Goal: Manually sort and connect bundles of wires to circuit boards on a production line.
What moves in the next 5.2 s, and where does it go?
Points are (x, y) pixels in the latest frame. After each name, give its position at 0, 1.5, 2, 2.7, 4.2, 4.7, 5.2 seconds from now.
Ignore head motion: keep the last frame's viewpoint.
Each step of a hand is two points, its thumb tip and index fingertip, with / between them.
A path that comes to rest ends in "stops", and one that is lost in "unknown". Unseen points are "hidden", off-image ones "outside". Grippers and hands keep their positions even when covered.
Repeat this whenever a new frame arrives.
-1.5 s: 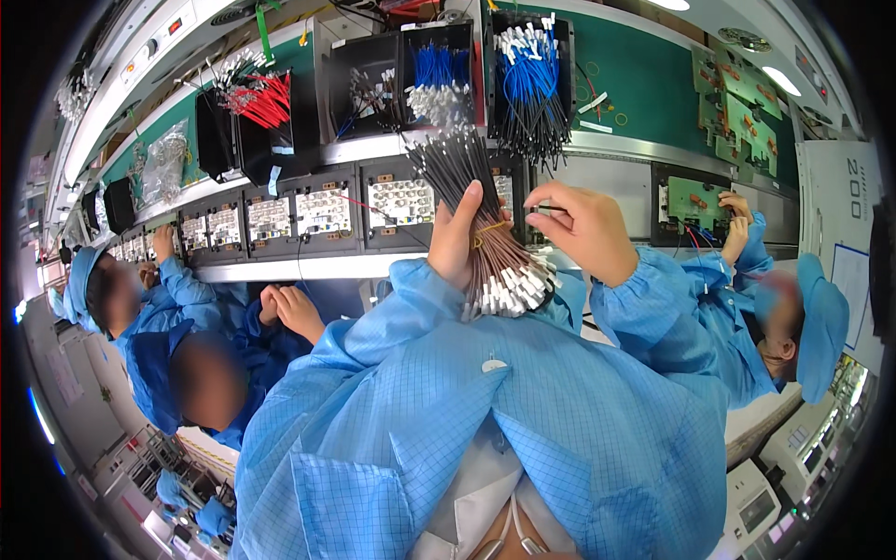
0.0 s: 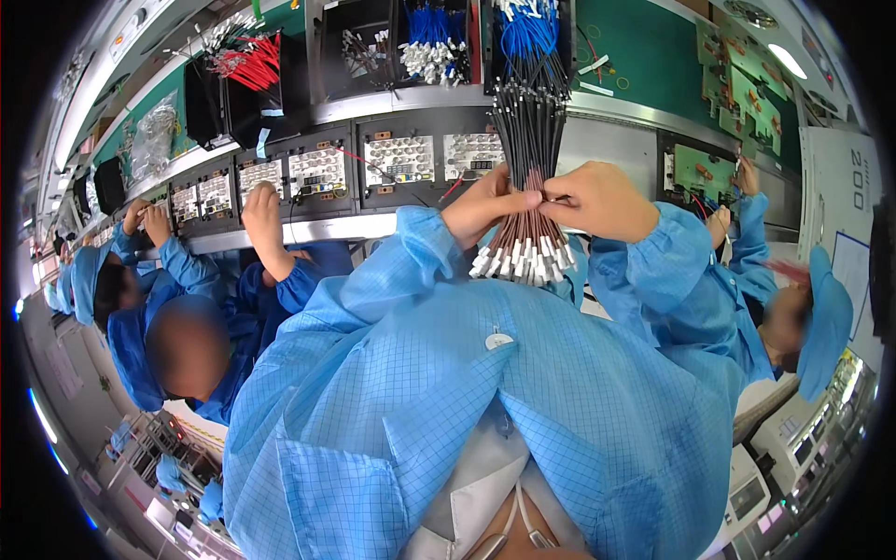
bundle of brown wires: (526, 193) (549, 187) (526, 175) (493, 161) (479, 204) (467, 215) (460, 233)
yellow rubber band: (533, 204) (561, 152) (541, 139) (521, 134) (458, 232) (433, 243) (441, 254)
left hand: (534, 191)/(540, 174) (556, 225)/(559, 220) (526, 206)/(543, 197) (482, 205)/(505, 182) (469, 264)/(490, 233) (433, 269)/(466, 220) (433, 277)/(457, 227)
right hand: (551, 210)/(568, 207) (587, 124)/(596, 134) (587, 127)/(598, 138) (582, 119)/(602, 128) (580, 112)/(585, 143) (638, 159)/(638, 173) (567, 173)/(567, 160)

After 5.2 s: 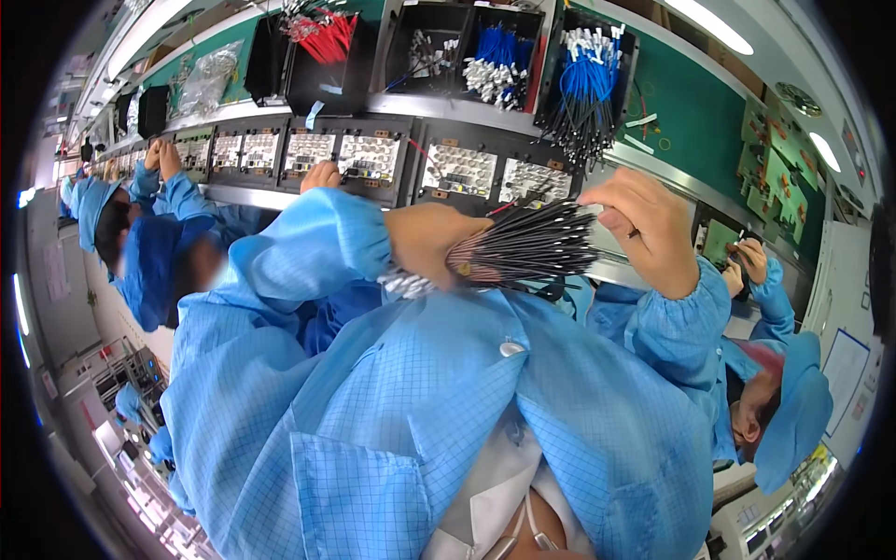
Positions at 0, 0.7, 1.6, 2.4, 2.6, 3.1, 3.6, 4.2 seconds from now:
bundle of brown wires: (483, 252) (509, 215) (425, 48) (413, 36) (436, 9) (421, 55) (389, 72) (389, 72)
yellow rubber band: (463, 266) (493, 229) (414, 35) outside (619, 97) (674, 201) (629, 219) hidden
left hand: (450, 285)/(484, 246) (481, 266)/(509, 239) (442, 65)/(458, 58) (417, 60)/(430, 50) (408, 48)/(417, 27) (426, 43)/(438, 45) (461, 6)/outside (513, 89)/(494, 59)
right hand: (598, 218)/(601, 207) (556, 249)/(544, 228) (426, 19)/(424, 16) outside (637, 87)/(639, 88) (690, 197)/(691, 198) (641, 212)/(641, 211) (626, 182)/(631, 183)

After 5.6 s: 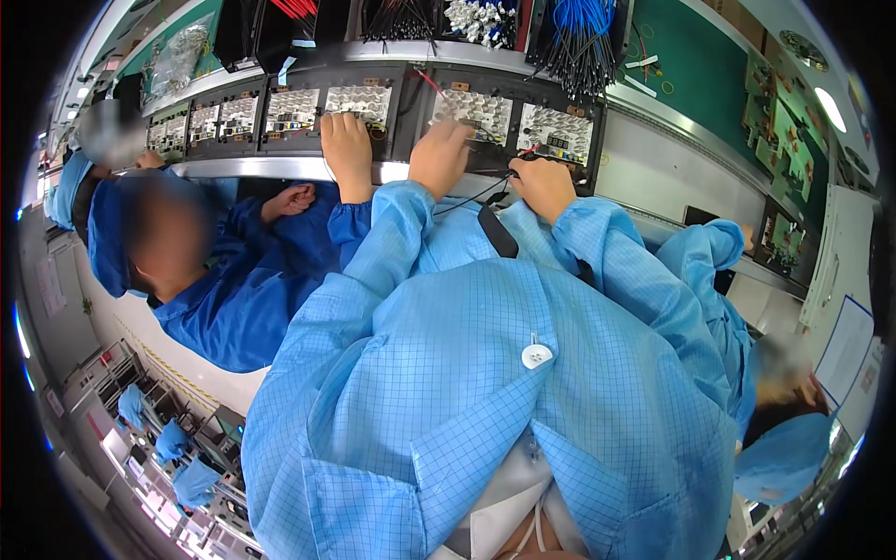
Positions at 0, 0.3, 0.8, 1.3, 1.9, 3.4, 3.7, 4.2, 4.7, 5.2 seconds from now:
brown wire with white connector: (476, 195) (492, 178) (502, 185) (504, 193) (493, 204) (647, 178) (671, 151) (725, 151) (682, 122) (537, 226)
brown wire with white connector: hidden hidden hidden hidden hidden hidden hidden hidden outside (544, 257)
left hand: (465, 150)/(474, 131) (477, 170)/(480, 158) (484, 182)/(483, 179) (485, 199)/(485, 192) (453, 213)/(457, 205) outside outside/(391, 0) outside outside (476, 244)/(465, 226)
right hand: (513, 181)/(519, 173) (516, 180)/(519, 170) (524, 190)/(529, 185) (525, 197)/(529, 193) (522, 210)/(527, 208) (722, 217)/(680, 213) (711, 208)/(688, 189) (699, 213)/(697, 189) (632, 163)/(612, 170) (573, 230)/(564, 221)

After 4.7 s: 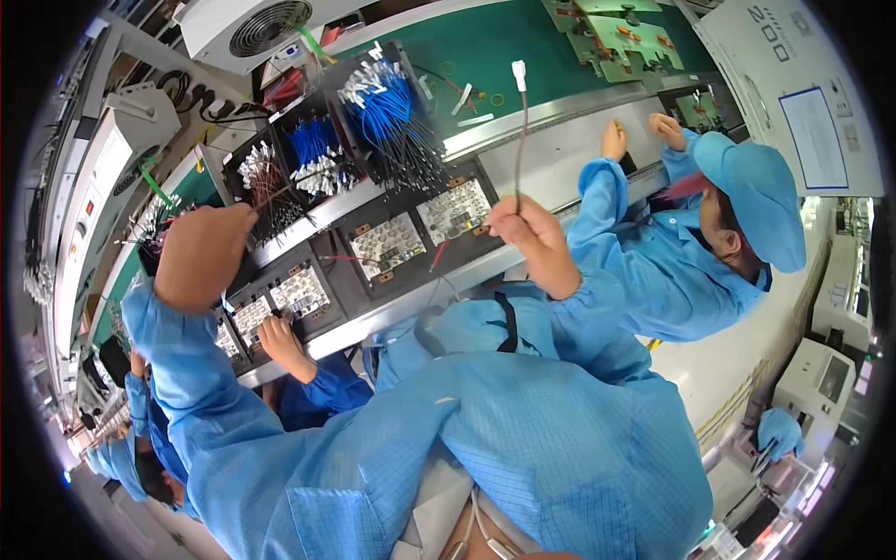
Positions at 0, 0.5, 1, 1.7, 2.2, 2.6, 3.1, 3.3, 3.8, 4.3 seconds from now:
brown wire with white connector: (521, 147) (477, 289) (412, 302) hidden hidden hidden hidden hidden hidden (591, 245)
brown wire with white connector: (269, 200) (484, 370) (386, 380) (413, 318) (469, 302) (462, 329) (429, 371) (429, 390) (422, 390) (403, 361)
left hand: (249, 226)/(244, 225) (429, 375)/(420, 362) (457, 330)/(458, 307) (403, 280)/(418, 258) (450, 275)/(469, 254) (448, 293)/(468, 276) (424, 343)/(425, 326) (418, 351)/(421, 334) (418, 348)/(417, 336) (397, 336)/(391, 329)
right hand: (506, 216)/(497, 229) (507, 283)/(496, 283) (446, 328)/(428, 328) (509, 309)/(499, 308) (470, 286)/(463, 288) (460, 261)/(454, 263) (468, 251)/(462, 250) (490, 261)/(484, 258) (563, 285)/(557, 270) (553, 243)/(549, 229)

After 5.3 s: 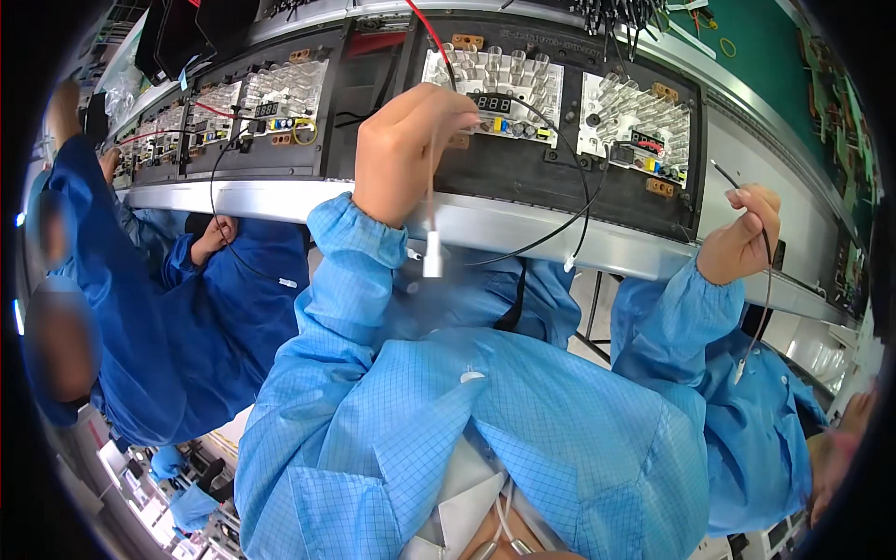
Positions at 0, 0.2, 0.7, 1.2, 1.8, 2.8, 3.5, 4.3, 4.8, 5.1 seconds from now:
brown wire with white connector: (769, 266) (767, 261) (759, 249) (702, 227) (642, 247) (662, 256) stops
brown wire with white connector: (430, 175) (445, 176) (439, 172) (447, 197) (454, 192) stops
left hand: (468, 118)/(467, 108) (467, 123)/(466, 114) (465, 121)/(470, 114) (469, 138)/(475, 121) (398, 118)/(408, 97) outside outside unknown
right hand: (755, 214)/(741, 186) (756, 215)/(738, 185) (732, 192)/(715, 173) (660, 166)/(658, 165) (635, 178)/(638, 174) outside outside outside unknown

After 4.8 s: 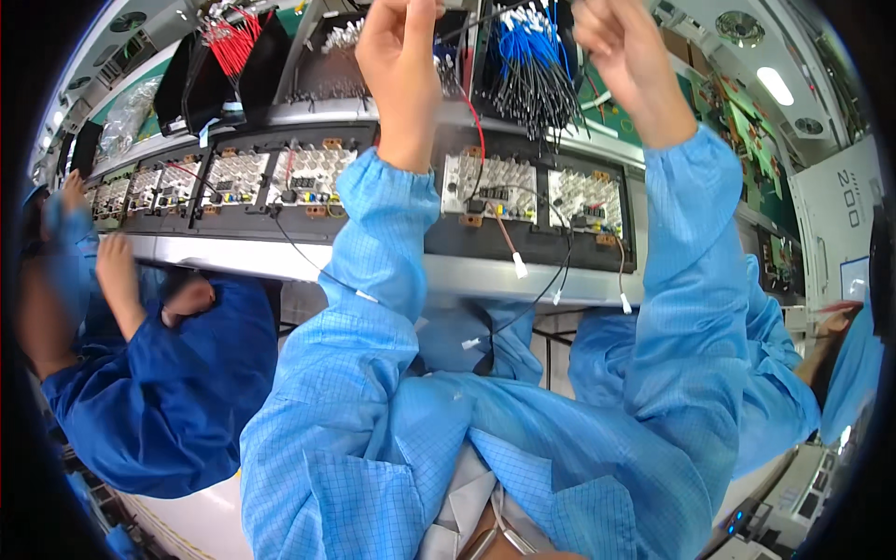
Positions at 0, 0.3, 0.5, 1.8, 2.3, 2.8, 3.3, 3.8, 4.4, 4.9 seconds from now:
double blue wire with white connectors: (473, 21) (528, 50) (626, 46) (681, 249) (610, 245) (388, 186) (304, 402) (673, 118) (637, 198) (617, 193)
single blue wire with white connector: hidden hidden hidden (689, 229) (549, 228) (706, 233) (728, 253) (671, 216) (647, 208) (623, 212)
left hand: outside/(431, 6) (495, 67)/(492, 64) (504, 73)/(517, 73) (456, 198)/(475, 187) (568, 236)/(573, 218) (425, 176)/(422, 165) (362, 390)/(359, 370) (692, 110)/(682, 107) (616, 207)/(614, 193) (605, 210)/(602, 197)
right hand: outside outside (672, 33)/(610, 44) (671, 237)/(673, 239) (581, 235)/(591, 211) (741, 232)/(709, 203) (718, 236)/(703, 218) (642, 208)/(635, 214) (611, 205)/(613, 209) (600, 208)/(604, 212)

